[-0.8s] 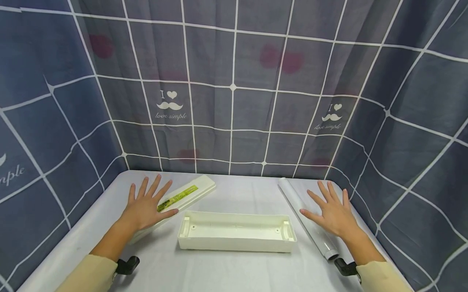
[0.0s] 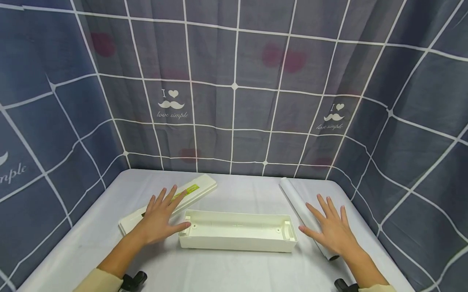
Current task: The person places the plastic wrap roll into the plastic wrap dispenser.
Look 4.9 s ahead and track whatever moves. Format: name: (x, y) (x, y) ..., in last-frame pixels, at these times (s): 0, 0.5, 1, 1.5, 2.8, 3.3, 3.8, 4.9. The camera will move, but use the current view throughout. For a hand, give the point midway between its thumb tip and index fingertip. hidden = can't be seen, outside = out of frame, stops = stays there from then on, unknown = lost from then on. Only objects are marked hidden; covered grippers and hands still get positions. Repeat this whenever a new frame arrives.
left hand: (184, 209) (188, 211) (189, 216) (190, 223) (187, 227) stops
right hand: (305, 218) (309, 224) (312, 227) (318, 229) (319, 235) stops

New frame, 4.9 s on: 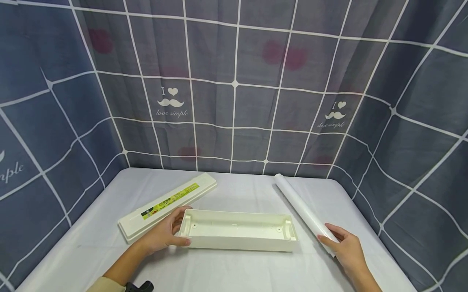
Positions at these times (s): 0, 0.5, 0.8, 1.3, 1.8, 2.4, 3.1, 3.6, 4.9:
white plastic wrap roll: (305, 213) (301, 210) (297, 206) (289, 202) (278, 200) (265, 203) (253, 209) (246, 215) (239, 225)
right hand: (322, 233) (319, 229) (317, 225) (312, 221) (305, 218) (295, 217) (285, 221) (280, 222) (272, 227)

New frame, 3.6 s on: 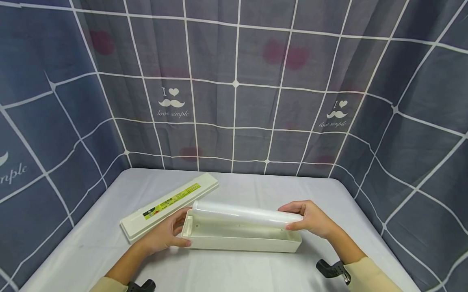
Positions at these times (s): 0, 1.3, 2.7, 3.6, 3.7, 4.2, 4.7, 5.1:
white plastic wrap roll: (247, 215) (240, 224) stops
right hand: (281, 222) (274, 227) (273, 231) (272, 233) (272, 234) (272, 232) (279, 226) (284, 222)

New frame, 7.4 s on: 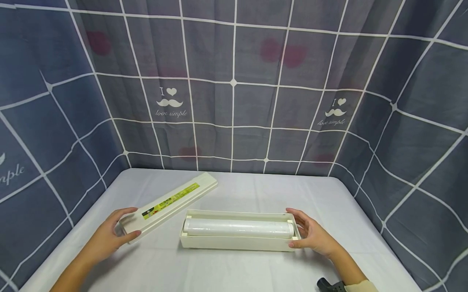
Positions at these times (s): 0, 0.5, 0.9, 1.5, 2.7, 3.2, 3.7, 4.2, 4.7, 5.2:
white dispenser lid with green label: (170, 204) (170, 204) (170, 203) (170, 203) (170, 203) (170, 203) (172, 203) (173, 201) (175, 198) (180, 193)
left hand: (135, 222) (132, 226) (133, 227) (133, 228) (135, 228) (135, 227) (137, 225) (137, 221) (138, 218) (143, 214)

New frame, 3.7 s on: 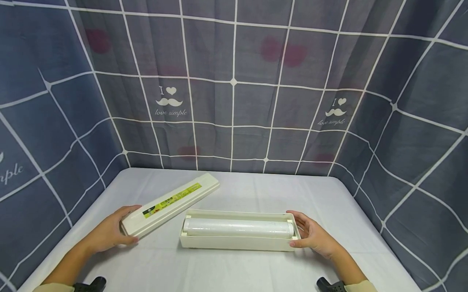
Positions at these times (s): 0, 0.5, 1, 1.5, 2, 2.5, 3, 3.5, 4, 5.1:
white dispenser lid with green label: (172, 203) (173, 200) (175, 198) (180, 192) (192, 189) (205, 191) (215, 193) (221, 195) (227, 198) (235, 208)
left hand: (137, 225) (136, 221) (138, 218) (142, 214) (151, 209) (164, 208) (171, 208) (176, 209) (180, 211) (187, 216)

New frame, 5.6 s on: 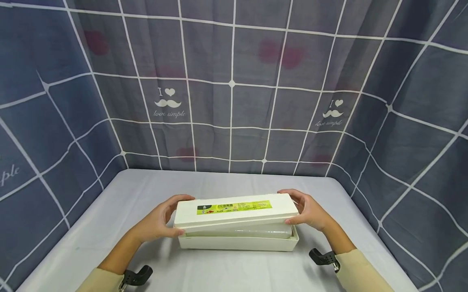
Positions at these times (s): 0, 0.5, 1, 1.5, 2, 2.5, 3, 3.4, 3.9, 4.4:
white dispenser lid with green label: (235, 211) (237, 212) (238, 217) stops
left hand: (185, 216) (185, 215) (186, 218) (187, 220) (189, 220) (188, 222) (188, 223) (188, 223) (186, 226) (186, 227)
right hand: (282, 208) (286, 212) (288, 220) (287, 223) (288, 223) (286, 224) (286, 225) (287, 227) stops

